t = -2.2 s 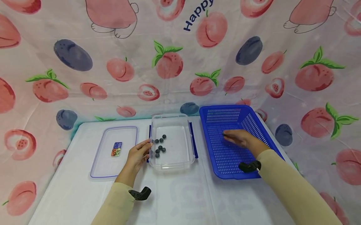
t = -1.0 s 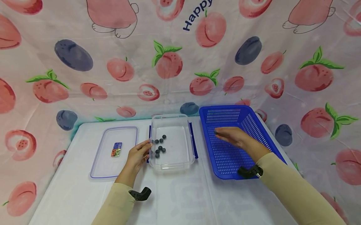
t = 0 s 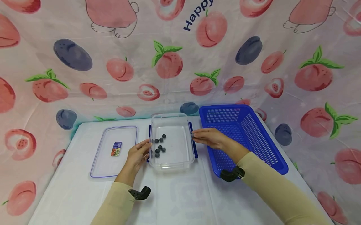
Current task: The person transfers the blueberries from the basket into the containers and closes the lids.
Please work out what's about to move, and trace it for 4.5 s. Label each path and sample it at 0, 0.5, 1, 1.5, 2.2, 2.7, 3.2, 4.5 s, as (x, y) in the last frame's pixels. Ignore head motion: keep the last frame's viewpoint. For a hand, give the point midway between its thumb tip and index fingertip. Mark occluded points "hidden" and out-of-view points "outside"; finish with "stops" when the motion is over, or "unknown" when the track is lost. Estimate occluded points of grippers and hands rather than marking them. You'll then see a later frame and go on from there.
dark blueberry: (192, 136) (184, 138) (180, 141) (173, 143) (185, 159) stops
right hand: (195, 134) (187, 136) (182, 137) (175, 138) (170, 139) (169, 138) (160, 143) (134, 155)

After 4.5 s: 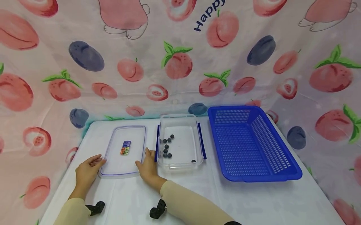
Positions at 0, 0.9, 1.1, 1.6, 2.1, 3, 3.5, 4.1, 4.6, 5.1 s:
clear plastic lid with blue trim and label: (124, 150) (123, 153) (122, 153) (119, 154) (114, 157) (126, 153) (144, 146) (164, 141) (174, 139) (179, 138)
left hand: (105, 157) (108, 161) (106, 162) (101, 163) (96, 166) (105, 162) (124, 155) (146, 152) (156, 149) (162, 146)
right hand: (143, 154) (142, 154) (141, 154) (139, 156) (136, 159) (147, 156) (166, 149) (184, 143) (195, 143) (200, 143)

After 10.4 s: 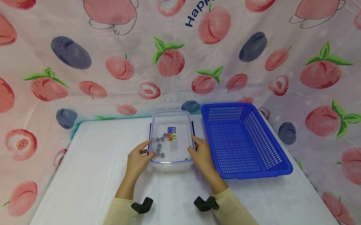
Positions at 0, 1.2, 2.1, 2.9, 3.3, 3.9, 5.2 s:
left hand: (155, 146) (154, 146) (153, 146) (151, 146) (151, 147) (147, 143) (147, 141)

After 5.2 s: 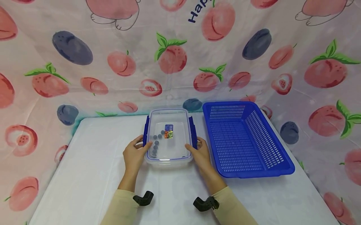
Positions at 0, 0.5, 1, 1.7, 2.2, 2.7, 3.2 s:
left hand: (148, 138) (149, 137) (150, 132) stops
right hand: (192, 141) (191, 137) (190, 131) stops

